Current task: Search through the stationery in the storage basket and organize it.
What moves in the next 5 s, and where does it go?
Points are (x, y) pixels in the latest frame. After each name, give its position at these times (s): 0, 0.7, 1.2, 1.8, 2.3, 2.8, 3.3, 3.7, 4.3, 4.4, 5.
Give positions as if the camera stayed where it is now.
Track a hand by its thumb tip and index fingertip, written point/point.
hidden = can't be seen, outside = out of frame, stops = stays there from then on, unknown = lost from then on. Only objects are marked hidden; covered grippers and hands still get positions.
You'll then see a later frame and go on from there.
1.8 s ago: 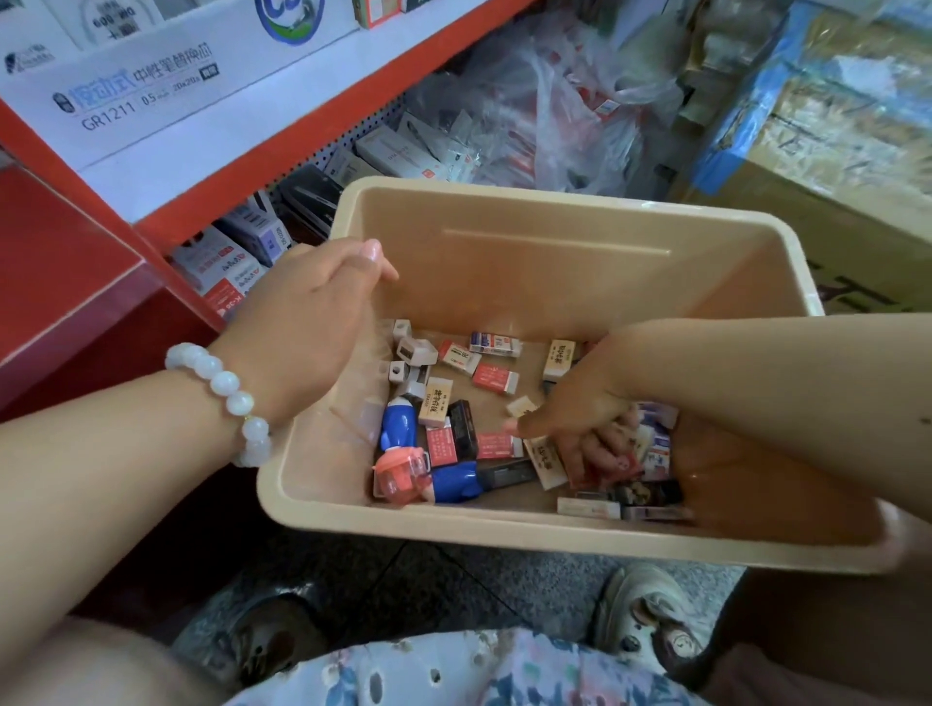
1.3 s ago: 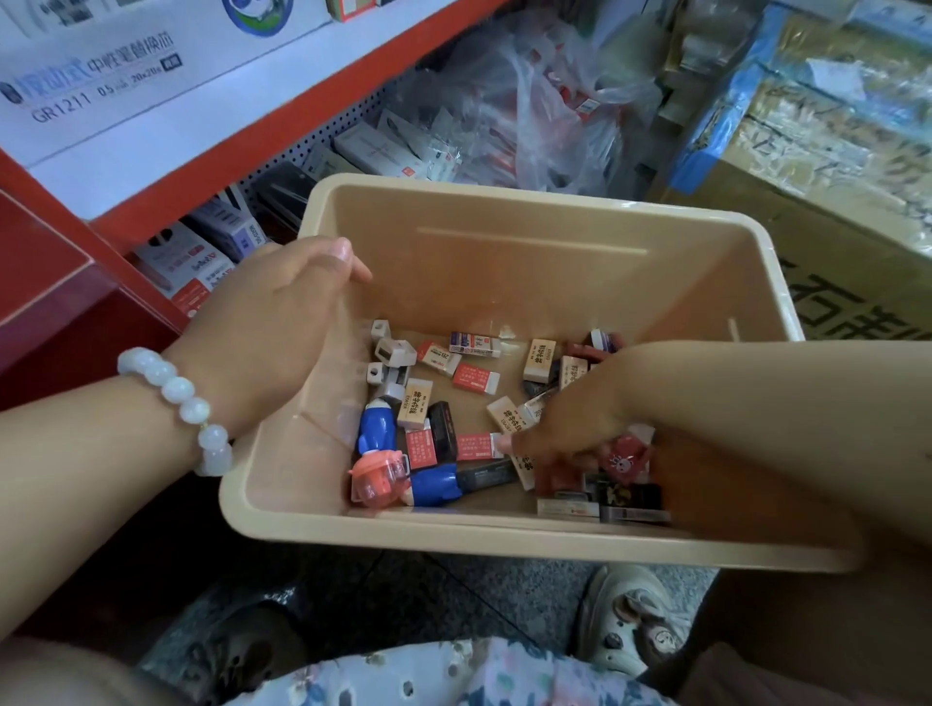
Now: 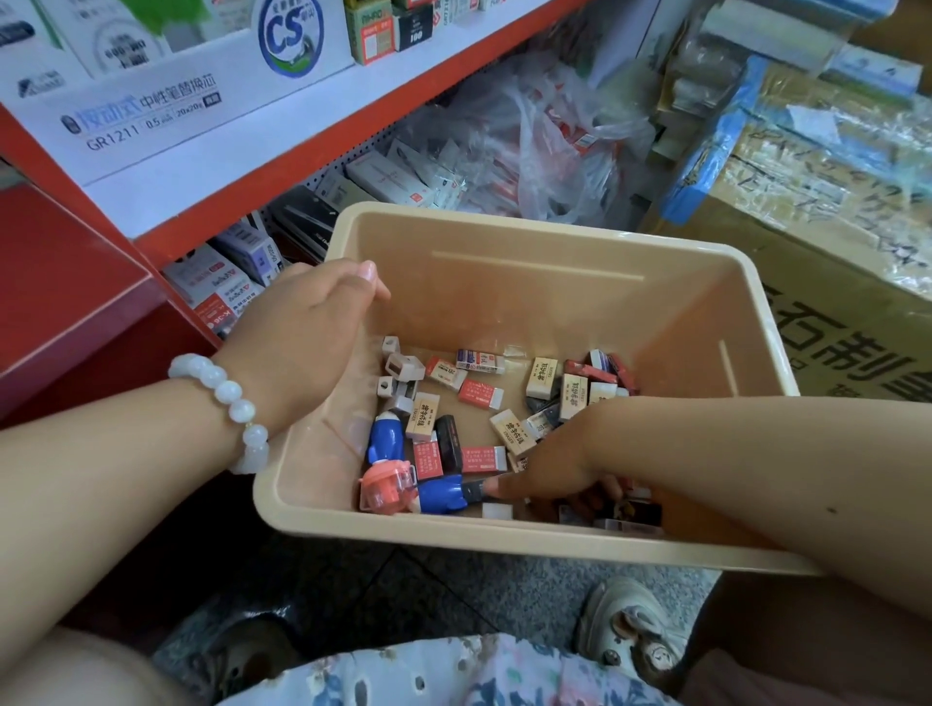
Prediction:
white pencil sharpener: hidden hidden hidden (566, 506) (399, 419) stops
left hand: (361, 259)/(393, 291) (363, 260)/(394, 289) (374, 267)/(395, 292) (376, 269)/(392, 292) stops
right hand: (482, 487)/(563, 523) (489, 472)/(569, 497) (493, 483)/(557, 495) (556, 502)/(557, 507) (502, 401)/(490, 411) (568, 463)/(566, 450) (573, 452)/(570, 448) (575, 487)/(570, 453) (552, 487)/(573, 449) (564, 491)/(570, 457) (562, 486)/(582, 458)

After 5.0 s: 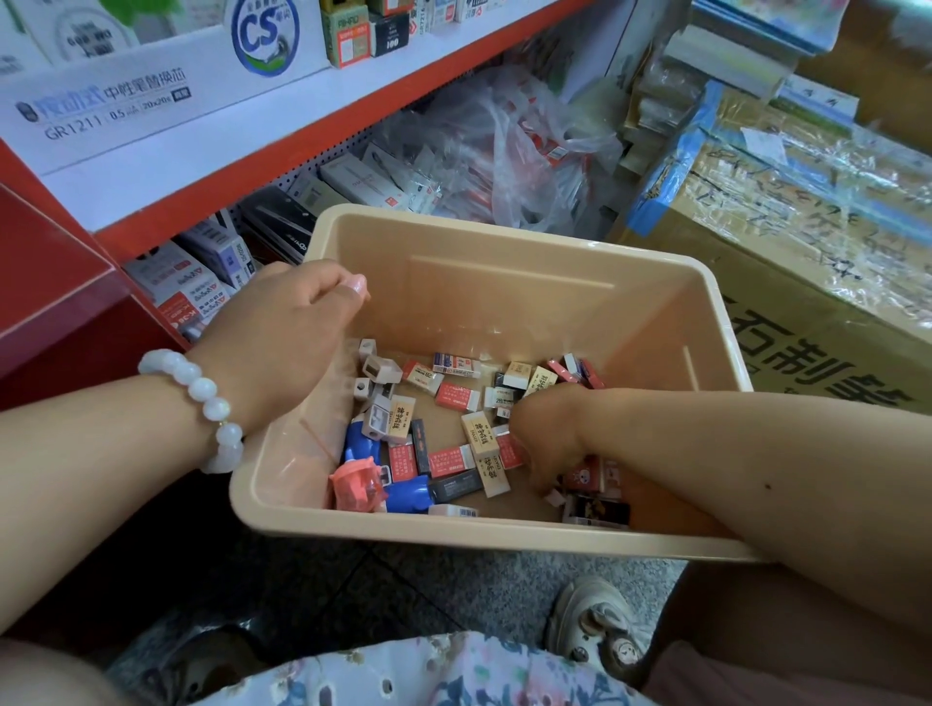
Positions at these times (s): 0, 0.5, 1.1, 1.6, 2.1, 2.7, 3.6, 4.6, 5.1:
tan eraser with black lettering: (399, 416) (399, 416) (399, 416) (399, 416) (408, 436) (444, 460) (498, 496) stops
red-sleeved white eraser: (402, 461) (402, 461) (402, 461) (402, 461) (402, 461) (441, 449) stops
right hand: (532, 485)/(551, 458) (522, 495)/(525, 468) (511, 453)/(519, 453) (424, 393)/(409, 391) (445, 440)/(397, 430) (454, 439)/(419, 447) (525, 423)/(533, 431) (552, 393)/(549, 394) (545, 456)/(542, 426)

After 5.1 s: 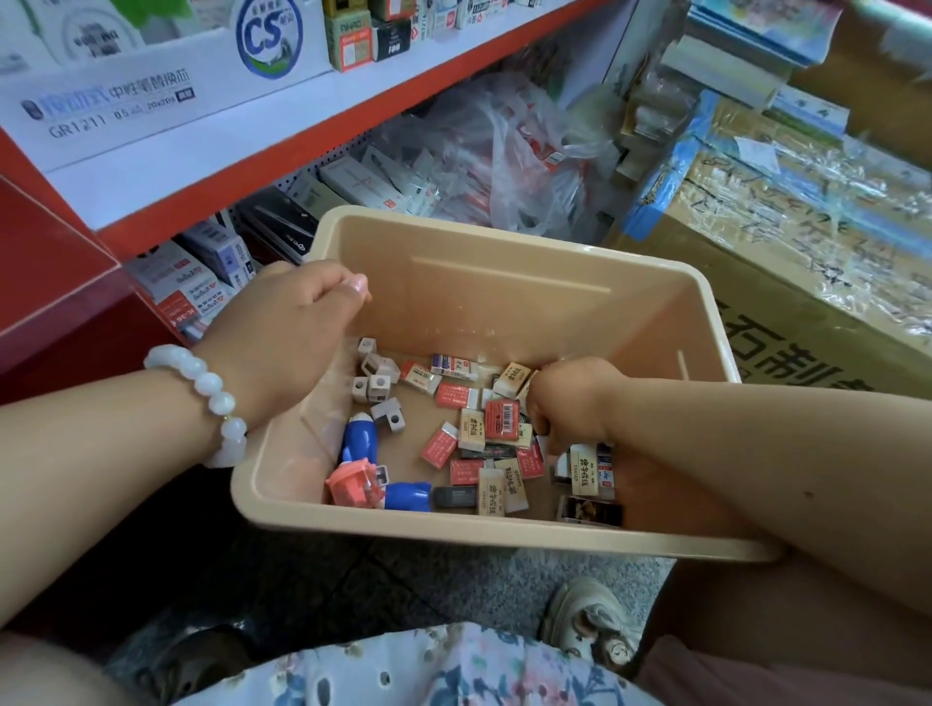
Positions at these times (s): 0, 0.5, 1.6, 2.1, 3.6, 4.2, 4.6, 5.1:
pale pink pencil sharpener: hidden hidden hidden hidden hidden hidden (467, 389) (388, 453)
right hand: (541, 457)/(538, 427) (544, 447)/(545, 425) (562, 459)/(564, 439) (581, 441)/(578, 436) (552, 395)/(538, 402) (509, 435)/(516, 389) (464, 384)/(489, 392) (417, 389)/(421, 396)

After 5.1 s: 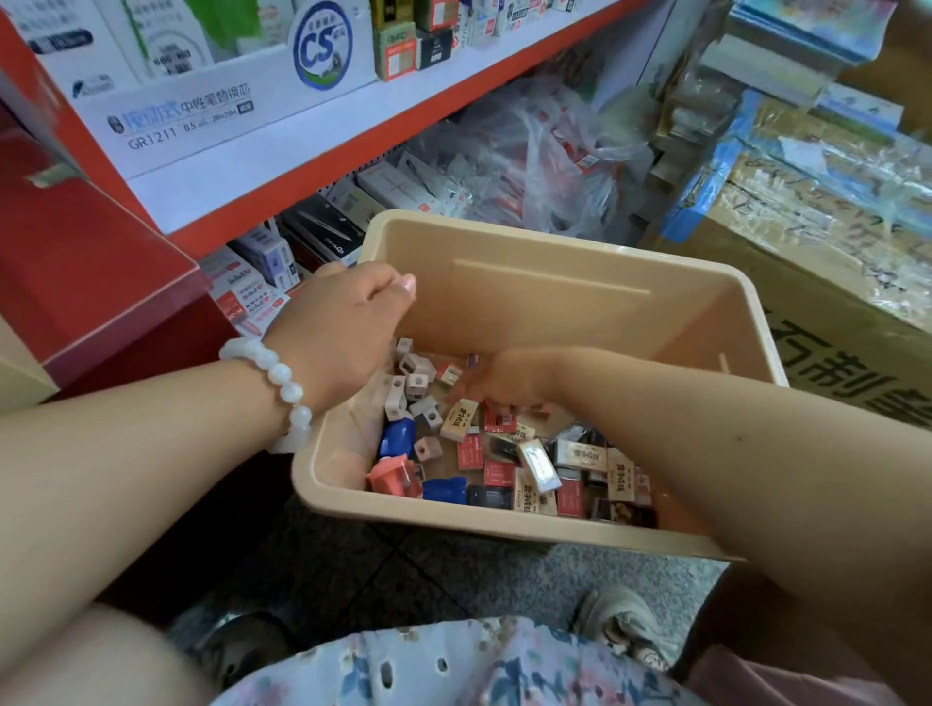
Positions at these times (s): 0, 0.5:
right hand: (454, 389)/(456, 396) (583, 369)/(603, 369)

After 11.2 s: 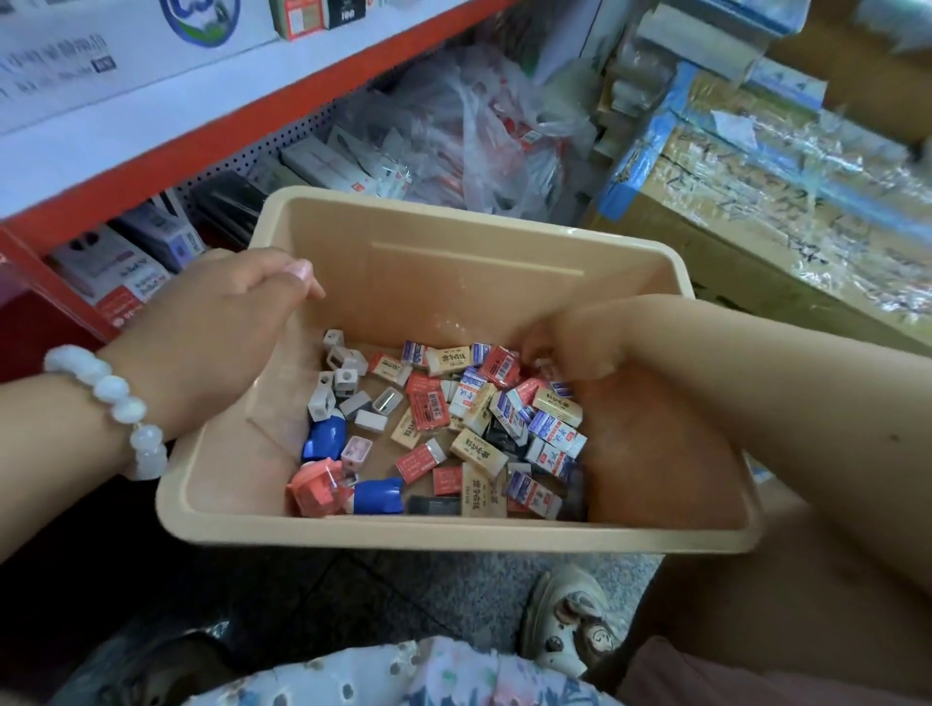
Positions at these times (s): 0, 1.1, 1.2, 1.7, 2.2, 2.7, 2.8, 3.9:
tan eraser with black lettering: (450, 358) (450, 358) (450, 358) (450, 358) (450, 358) (454, 358) (489, 348) hidden
right hand: (560, 378)/(541, 372) (588, 382)/(569, 374) (587, 386)/(564, 373) (503, 420)/(493, 398) (563, 375)/(542, 363) (471, 352)/(473, 359) (500, 346)/(496, 343) (416, 423)/(431, 406)

